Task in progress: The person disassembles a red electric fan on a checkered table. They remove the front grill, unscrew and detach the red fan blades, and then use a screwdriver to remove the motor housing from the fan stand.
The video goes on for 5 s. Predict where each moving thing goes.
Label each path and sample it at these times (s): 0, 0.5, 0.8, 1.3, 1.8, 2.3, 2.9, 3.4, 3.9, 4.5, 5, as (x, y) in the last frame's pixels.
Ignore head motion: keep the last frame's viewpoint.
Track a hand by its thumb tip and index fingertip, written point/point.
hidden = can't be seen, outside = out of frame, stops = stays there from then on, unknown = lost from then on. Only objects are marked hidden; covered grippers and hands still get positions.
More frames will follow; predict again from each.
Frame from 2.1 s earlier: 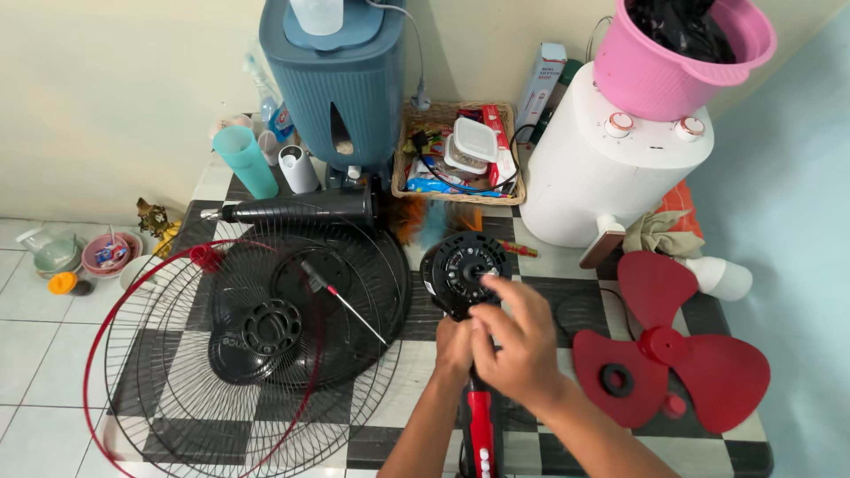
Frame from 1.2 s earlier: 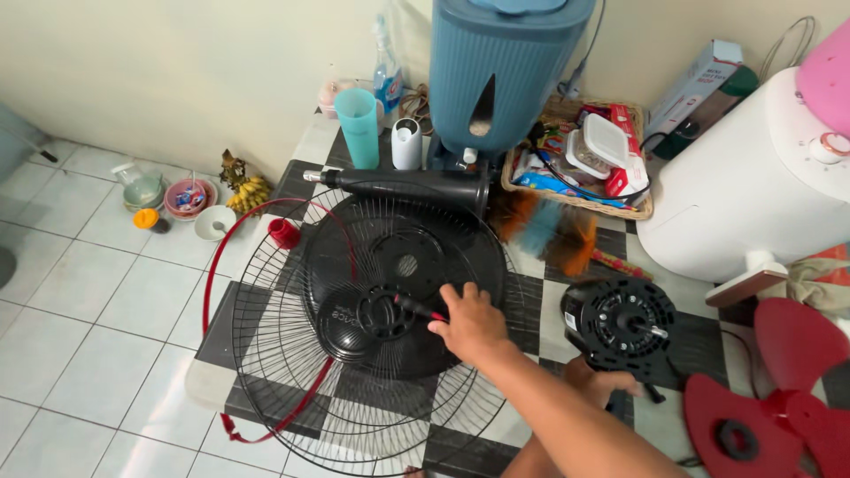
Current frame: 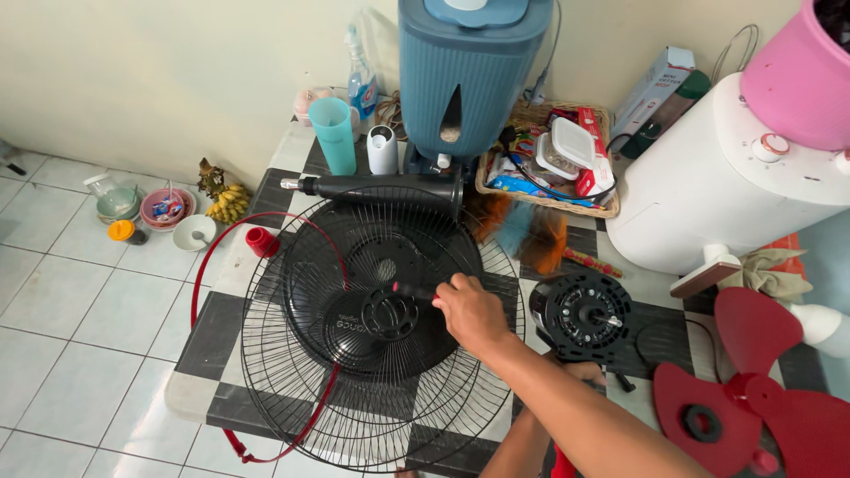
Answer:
red and black screwdriver: (438, 297) (468, 269) (798, 278) (792, 332) (783, 333) (808, 338) (732, 293) (677, 306) (715, 303) outside (772, 313)
black fan motor with red and black stand: (579, 356) (578, 354) (576, 357) (585, 362) (591, 362) (589, 360) (577, 369) (583, 371) (589, 370) stops
left hand: (595, 375)/(598, 367) (589, 367)/(591, 360) (592, 377)/(593, 369) (601, 380)/(599, 371) (607, 378)/(605, 371) (606, 376)/(602, 370) (590, 392)/(590, 379) (594, 394)/(590, 379) (599, 391)/(597, 383) (608, 387)/(603, 379) (607, 388)/(603, 377)
right hand: (435, 301)/(443, 299) (453, 265)/(464, 258) (728, 274)/(776, 271) (730, 322)/(758, 311) (722, 323)/(749, 315) (741, 327)/(774, 314) (697, 285)/(722, 283) (656, 302)/(669, 301) (699, 294)/(702, 293) (806, 306)/outside (741, 310)/(781, 280)

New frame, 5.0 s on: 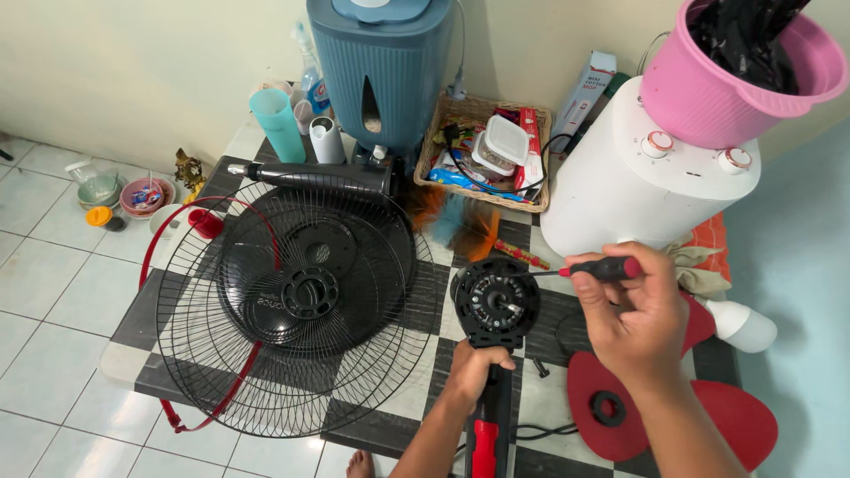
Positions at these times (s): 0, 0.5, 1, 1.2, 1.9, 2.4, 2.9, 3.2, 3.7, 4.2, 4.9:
red and black screwdriver: (566, 271) (567, 275) (553, 278) (558, 277) (580, 280) (576, 282) (563, 257) (561, 245) (563, 243) (567, 236) (574, 228)
black fan motor with red and black stand: (494, 343) (496, 342) (498, 344) (499, 345) (518, 352) (511, 348) (519, 347) stops
left hand: (505, 361)/(507, 353) (505, 361)/(508, 353) (507, 362)/(511, 356) (510, 363)/(512, 357) (528, 369)/(531, 363) (521, 364)/(521, 362) (528, 361)/(530, 364) (527, 358)/(526, 362) (499, 342)/(471, 352) (561, 247)/(563, 223) (575, 248)/(559, 230)
right hand: (579, 277)/(611, 249) (582, 281)/(612, 254) (565, 289)/(589, 258) (572, 281)/(618, 252) (600, 284)/(615, 256) (598, 286)/(600, 254) (572, 258)/(578, 235) (562, 240)/(575, 219) (567, 231)/(582, 210) (583, 222)/(593, 207) (583, 222)/(591, 203)

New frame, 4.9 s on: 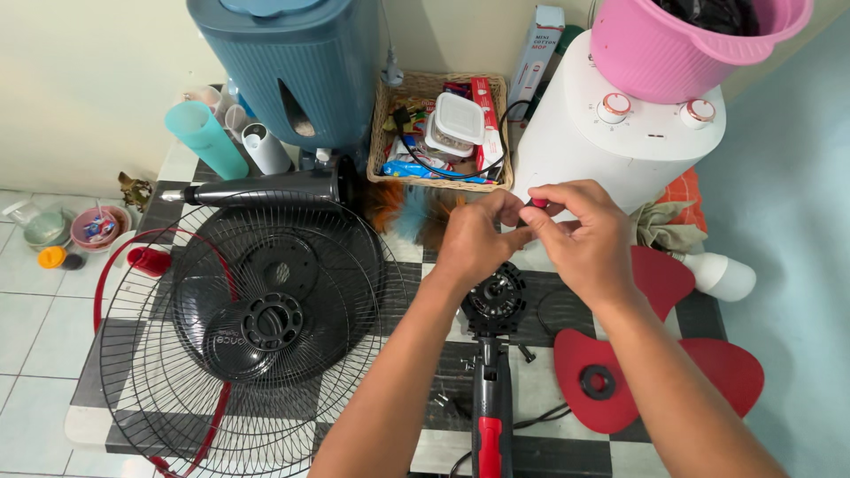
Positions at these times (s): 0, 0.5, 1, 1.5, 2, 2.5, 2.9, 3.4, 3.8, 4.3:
red and black screwdriver: (525, 218) (521, 223) (521, 224) (514, 225) (534, 225) (518, 230) (512, 234) (510, 234) (514, 228) (521, 218)
left hand: (530, 237)/(512, 219) (521, 234)/(518, 207) (515, 237)/(520, 225) (492, 247)/(495, 231) (492, 275)/(494, 271) (473, 257)/(475, 249) (469, 274)/(472, 257) (468, 273)/(471, 257) (469, 271)/(472, 255) (468, 280)/(460, 271)
right hand: (530, 212)/(535, 191) (534, 208)/(528, 188) (528, 208)/(534, 176) (526, 204)/(529, 178) (548, 206)/(553, 182) (528, 213)/(536, 186) (519, 218)/(526, 191) (520, 218)/(527, 191) (526, 211)/(534, 185) (536, 205)/(544, 183)

